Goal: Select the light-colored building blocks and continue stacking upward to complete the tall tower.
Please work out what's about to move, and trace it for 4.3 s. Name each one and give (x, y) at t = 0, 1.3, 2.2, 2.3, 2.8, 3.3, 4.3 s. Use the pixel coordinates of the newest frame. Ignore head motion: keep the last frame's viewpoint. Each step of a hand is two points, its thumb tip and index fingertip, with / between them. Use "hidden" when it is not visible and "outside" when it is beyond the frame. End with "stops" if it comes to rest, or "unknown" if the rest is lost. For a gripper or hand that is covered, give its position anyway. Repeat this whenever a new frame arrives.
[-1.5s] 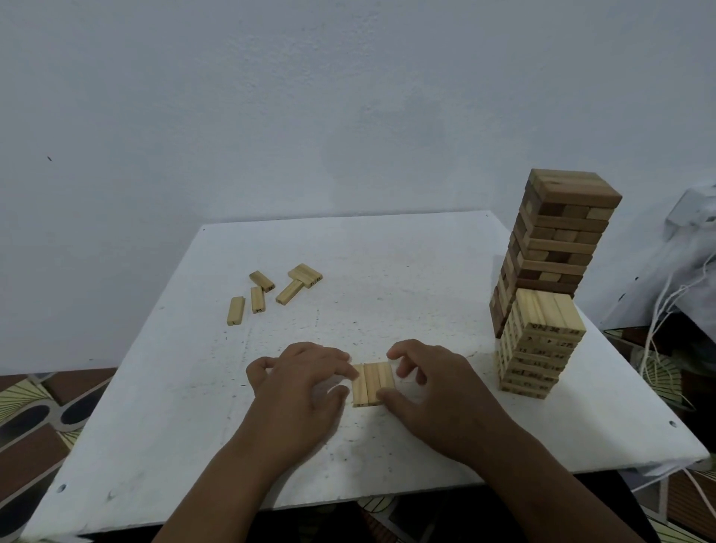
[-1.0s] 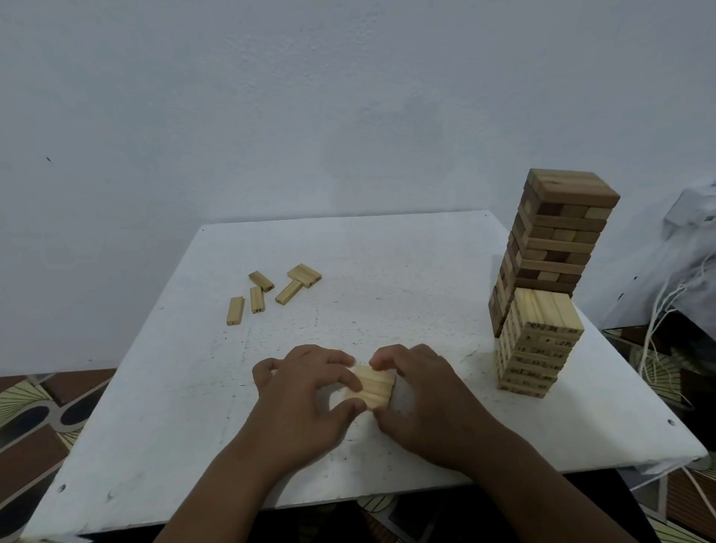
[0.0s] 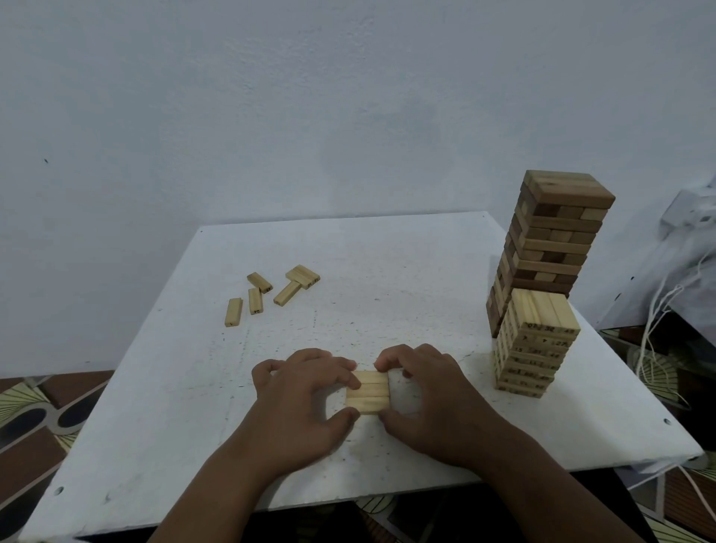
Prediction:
row of three light wooden blocks: (368, 391) (368, 392) (368, 392) (367, 391) (370, 383) (425, 266) (542, 302)
left hand: (357, 414)/(357, 383) (350, 416)/(358, 390) (352, 418)/(358, 387) (351, 416)/(358, 385) (360, 407)/(336, 355) (407, 284)/(351, 246) (539, 302)/(491, 271)
right hand: (380, 413)/(375, 370) (383, 414)/(380, 368) (381, 414)/(379, 367) (380, 412)/(380, 367) (384, 406)/(393, 357) (449, 291)/(499, 229) (571, 326)/(592, 280)

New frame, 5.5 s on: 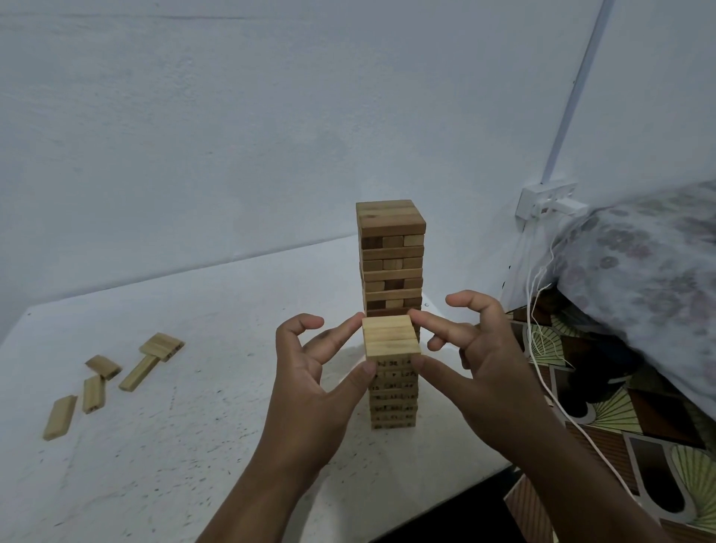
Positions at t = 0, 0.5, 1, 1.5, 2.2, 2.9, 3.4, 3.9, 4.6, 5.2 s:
light wooden block: (93, 393) (93, 393) (93, 393) (93, 393) (93, 425) (188, 460) (214, 477) (214, 482) (213, 489) (213, 446)
light wooden block: (103, 366) (103, 366) (103, 366) (103, 366) (101, 388) (210, 420) (239, 453) (240, 458) (234, 479) (236, 437)
light wooden block: (139, 372) (139, 372) (139, 372) (139, 372) (187, 407) (247, 452) (251, 458) (251, 456) (246, 475) (248, 434)
left hand: (380, 356)/(328, 311) (336, 348)/(290, 304) (100, 394)/(75, 365) (61, 429)/(84, 394) (72, 443)/(72, 449) (164, 463)/(193, 413) (188, 502)/(224, 458) (204, 509)/(213, 471) (209, 519)/(204, 470) (221, 485)/(188, 414)
right hand: (413, 366)/(426, 301) (398, 347)/(414, 283) (151, 377)/(160, 328) (130, 381)/(130, 361) (102, 400)/(106, 387) (231, 471)/(214, 448) (241, 486)/(228, 441) (228, 494)/(211, 427) (226, 515)/(204, 447) (226, 473)/(204, 418)

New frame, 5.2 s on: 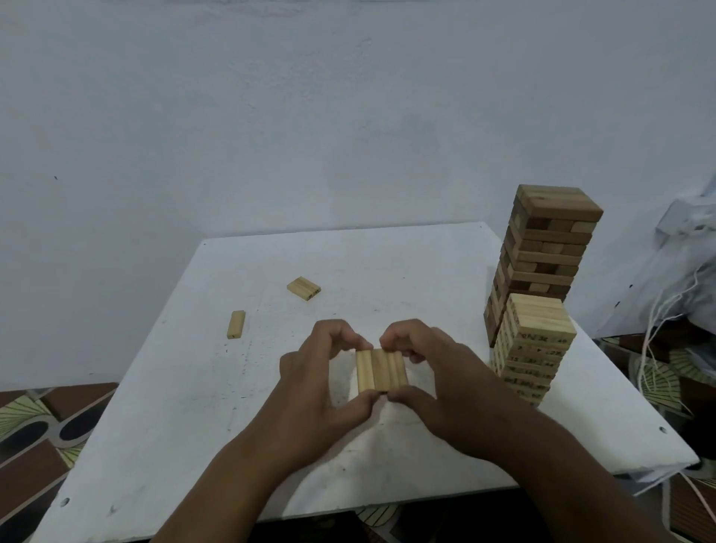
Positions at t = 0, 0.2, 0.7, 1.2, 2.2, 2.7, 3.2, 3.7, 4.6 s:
light wooden block: (366, 372) (402, 326) (528, 291) (518, 306) (519, 307) (522, 308) stops
light wooden block: (381, 371) (420, 326) (549, 292) (535, 308) (536, 309) (540, 310) stops
light wooden block: (397, 369) (438, 325) (570, 293) (553, 310) (553, 312) (558, 311) stops
light wooden block: (236, 325) (236, 325) (236, 325) (236, 325) (236, 325) (236, 325) (241, 325) (245, 325) (316, 380)
pair of light wooden blocks: (303, 288) (303, 288) (303, 288) (303, 288) (303, 288) (303, 288) (303, 288) (296, 296) (356, 391)
left hand: (388, 399)/(365, 338) (422, 352)/(397, 286) (556, 311)/(538, 244) (548, 320)/(527, 254) (558, 317)/(527, 244) (452, 276)/(452, 254) (229, 323)/(250, 308) (235, 337)/(251, 334) (324, 397)/(332, 392)
right hand: (385, 392)/(380, 344) (421, 348)/(424, 295) (564, 315)/(585, 266) (549, 326)/(568, 272) (557, 330)/(566, 264) (480, 273)/(487, 244) (315, 299)/(307, 287) (307, 298)/(296, 296) (365, 398)/(364, 398)

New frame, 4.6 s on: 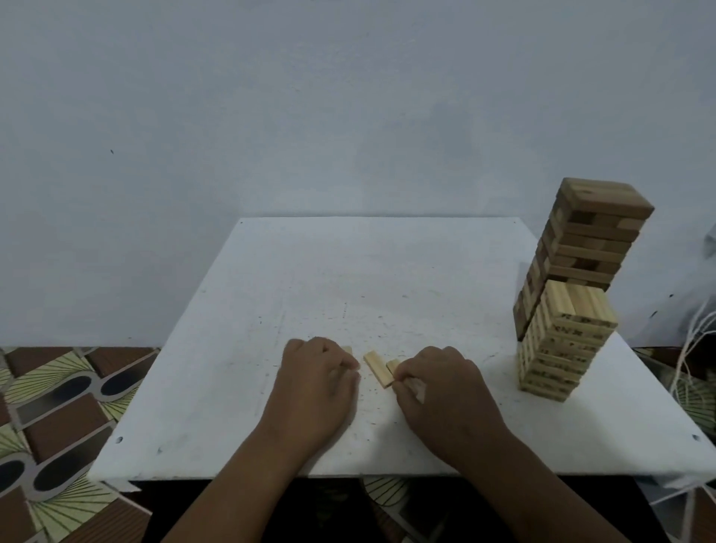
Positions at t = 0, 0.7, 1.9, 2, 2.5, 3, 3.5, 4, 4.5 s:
light wooden block: (347, 354) (359, 369) (367, 381) (367, 381) (368, 389) (376, 399) (376, 400) (387, 368) (545, 253)
pair of light wooden blocks: (384, 368) (379, 373) (387, 382) (386, 382) (383, 380) (379, 381) (379, 381) (386, 350) (524, 238)
left hand: (353, 370)/(360, 366) (366, 393)/(360, 378) (382, 403)/(373, 353) (372, 400)/(371, 350) (369, 403)/(367, 384) (357, 408)/(366, 385) (358, 412)/(370, 387) (371, 374)/(349, 333) (492, 271)/(451, 228)
right hand: (393, 375)/(391, 375) (374, 399)/(372, 374) (374, 409)/(386, 370) (378, 407)/(391, 372) (373, 417)/(378, 379) (388, 414)/(386, 372) (389, 412)/(388, 372) (398, 378)/(415, 336) (563, 269)/(620, 188)

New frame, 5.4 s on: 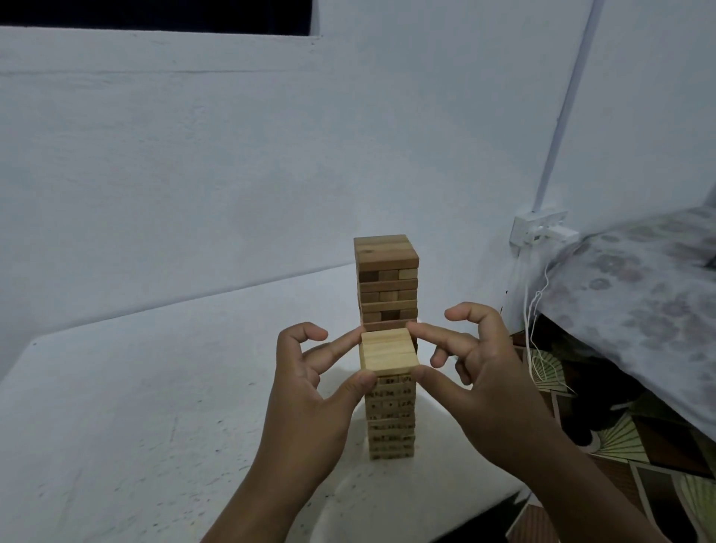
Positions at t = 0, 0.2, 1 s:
left hand: (371, 362)/(325, 328) (368, 363)/(323, 330) (389, 364)/(342, 318)

